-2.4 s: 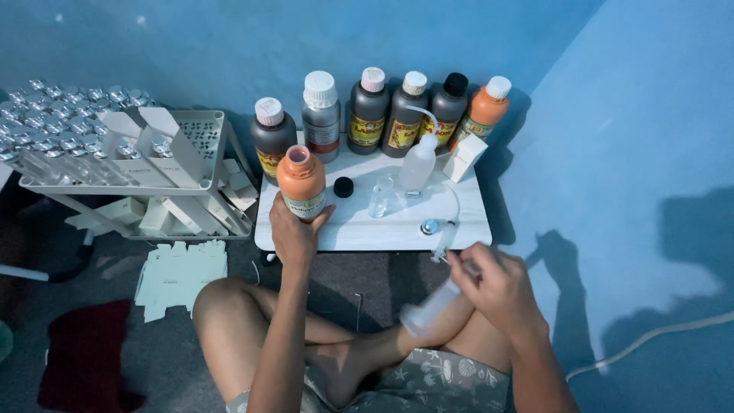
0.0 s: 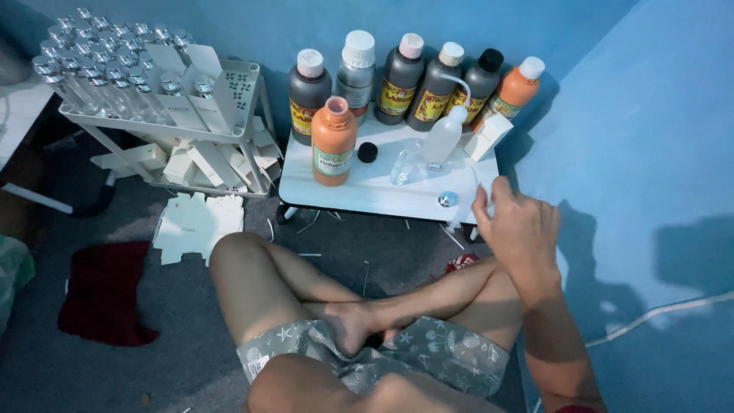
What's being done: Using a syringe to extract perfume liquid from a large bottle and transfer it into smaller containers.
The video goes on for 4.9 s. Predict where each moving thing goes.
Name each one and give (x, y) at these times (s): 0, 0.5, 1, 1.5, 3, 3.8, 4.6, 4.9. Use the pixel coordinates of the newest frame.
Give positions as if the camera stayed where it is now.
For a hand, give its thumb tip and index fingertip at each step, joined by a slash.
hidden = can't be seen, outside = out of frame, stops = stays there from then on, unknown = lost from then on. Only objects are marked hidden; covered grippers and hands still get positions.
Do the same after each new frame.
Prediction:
translucent plastic graduated cylinder: (473, 206) (461, 218) (479, 239) (479, 191) (455, 263) (478, 203) (456, 251) (471, 256)
left hand: outside (343, 158)/(289, 143) (363, 167)/(315, 139) stops
right hand: (480, 186)/(496, 204) (491, 187)/(500, 202) (483, 195)/(490, 207) (490, 185)/(492, 202) (469, 204)/(481, 216) (482, 187)/(491, 203) (477, 188)/(484, 206) (478, 189)/(484, 205)

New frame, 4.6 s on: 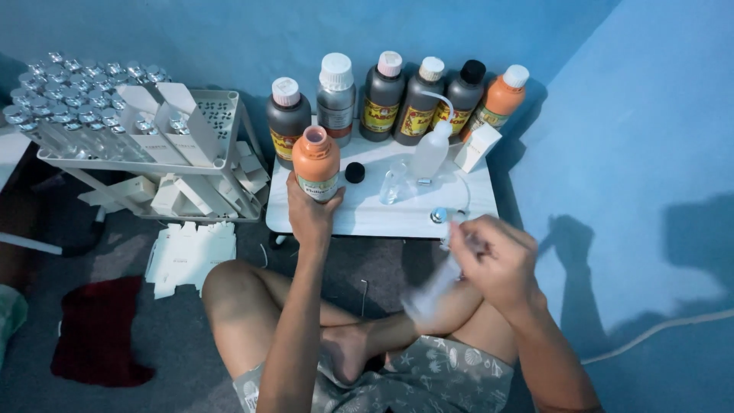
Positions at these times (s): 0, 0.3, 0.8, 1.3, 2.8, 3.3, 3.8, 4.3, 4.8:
translucent plastic graduated cylinder: (443, 280) (458, 284) (469, 224) (445, 282) (478, 260) (468, 220) (437, 257) (472, 229) (442, 232)
right hand: (460, 213)/(468, 231) (461, 214)/(468, 230) (471, 208)/(480, 222) (460, 215)/(470, 227) (460, 214)/(473, 227) (463, 207)/(475, 221) (460, 208)/(472, 219) (460, 207)/(476, 217) (478, 211)/(489, 223)

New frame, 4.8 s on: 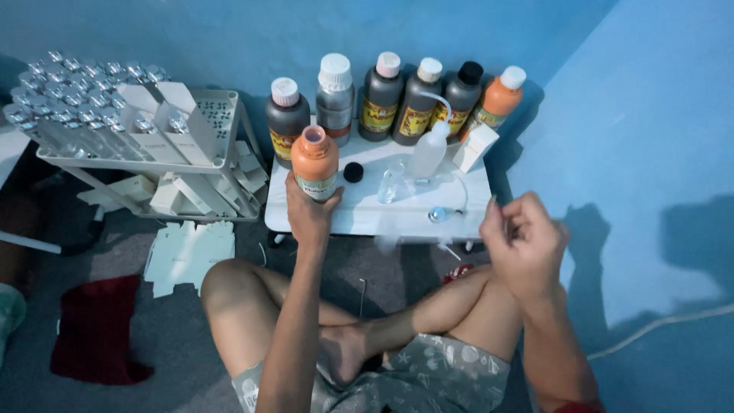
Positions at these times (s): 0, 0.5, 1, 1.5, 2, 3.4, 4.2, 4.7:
translucent plastic graduated cylinder: (442, 236) (464, 248) (443, 261) (472, 236) (450, 232) (458, 228) (479, 228) (465, 277)
left hand: (344, 193)/(296, 170) (345, 194)/(298, 169) (343, 195)/(300, 171) (346, 196)/(301, 172) (345, 196)/(298, 173) (388, 406)/(397, 400) (386, 382)/(393, 381) (403, 402)/(396, 410)
right hand: (477, 216)/(488, 228) (453, 227)/(466, 233) (466, 221)/(477, 233) (462, 218)/(476, 226) (470, 216)/(480, 230) (469, 223)/(483, 237) (485, 212)/(500, 227) (466, 230)/(482, 238)

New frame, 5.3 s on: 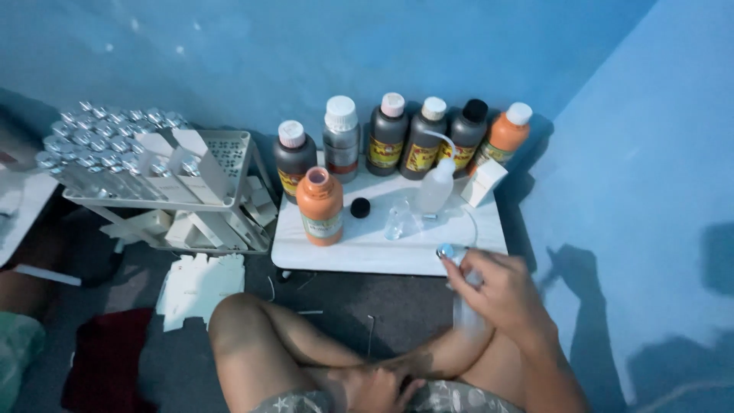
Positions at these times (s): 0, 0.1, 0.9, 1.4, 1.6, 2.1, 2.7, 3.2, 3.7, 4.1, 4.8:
translucent plastic graduated cylinder: (469, 298) (449, 275) (468, 286) (473, 273) (470, 254) (477, 246) (478, 239) (470, 277) (481, 260) (469, 301) (454, 299)
left hand: (418, 383)/(411, 376) (408, 358)/(399, 352) (397, 344)/(388, 347) stops
right hand: (461, 257)/(472, 269) (469, 244)/(477, 261) (475, 224)/(484, 242) (470, 247)/(475, 258) (480, 238)/(485, 250) (484, 224)/(491, 238) (478, 228)/(486, 243) (479, 231)/(489, 251) (481, 235)/(490, 246) (467, 248)/(476, 259) (464, 251)/(474, 266)

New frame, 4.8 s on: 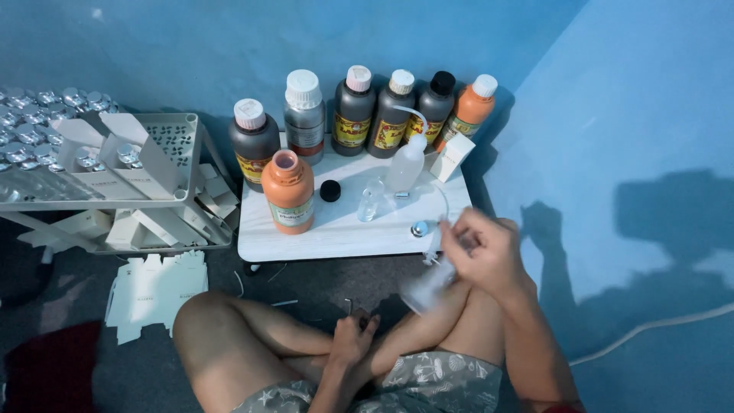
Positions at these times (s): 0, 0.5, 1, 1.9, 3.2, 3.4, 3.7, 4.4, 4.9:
translucent plastic graduated cylinder: (442, 272) (454, 235) (434, 260) (443, 254) (430, 250) (433, 226) (450, 197) (458, 192) (457, 188)
left hand: (374, 319)/(369, 322) (375, 318)/(369, 322) (374, 318)/(368, 323) (374, 318)/(369, 324) (425, 280)/(418, 262) (423, 264)/(394, 222) (398, 226)/(355, 177) (398, 210)/(377, 182) (393, 213)/(370, 187)
right hand: (448, 222)/(460, 237) (458, 212)/(465, 222) (447, 216)/(456, 229) (452, 208)/(460, 217) (424, 267)/(431, 227) (428, 236)/(435, 222) (438, 195)/(448, 191) (447, 187)/(459, 187) (445, 186)/(458, 184)

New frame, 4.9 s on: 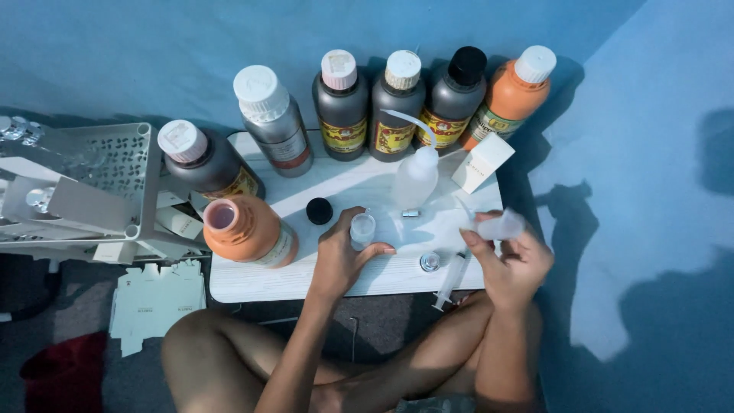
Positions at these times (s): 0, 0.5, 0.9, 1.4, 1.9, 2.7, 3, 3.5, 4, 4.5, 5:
translucent plastic graduated cylinder: (479, 232) (477, 237) (470, 239) (471, 245) (472, 246) (469, 251) (465, 246) (467, 253) (470, 258) (474, 247) (476, 242)
right hand: (462, 228)/(482, 225) (462, 236)/(481, 230) (456, 239)/(475, 239) (455, 234)/(475, 237) (460, 233)/(484, 237) (455, 235)/(481, 244) (451, 236)/(482, 246) (456, 237)/(482, 243) (465, 235)/(488, 245) (465, 234)/(489, 240) (469, 233)/(496, 239)

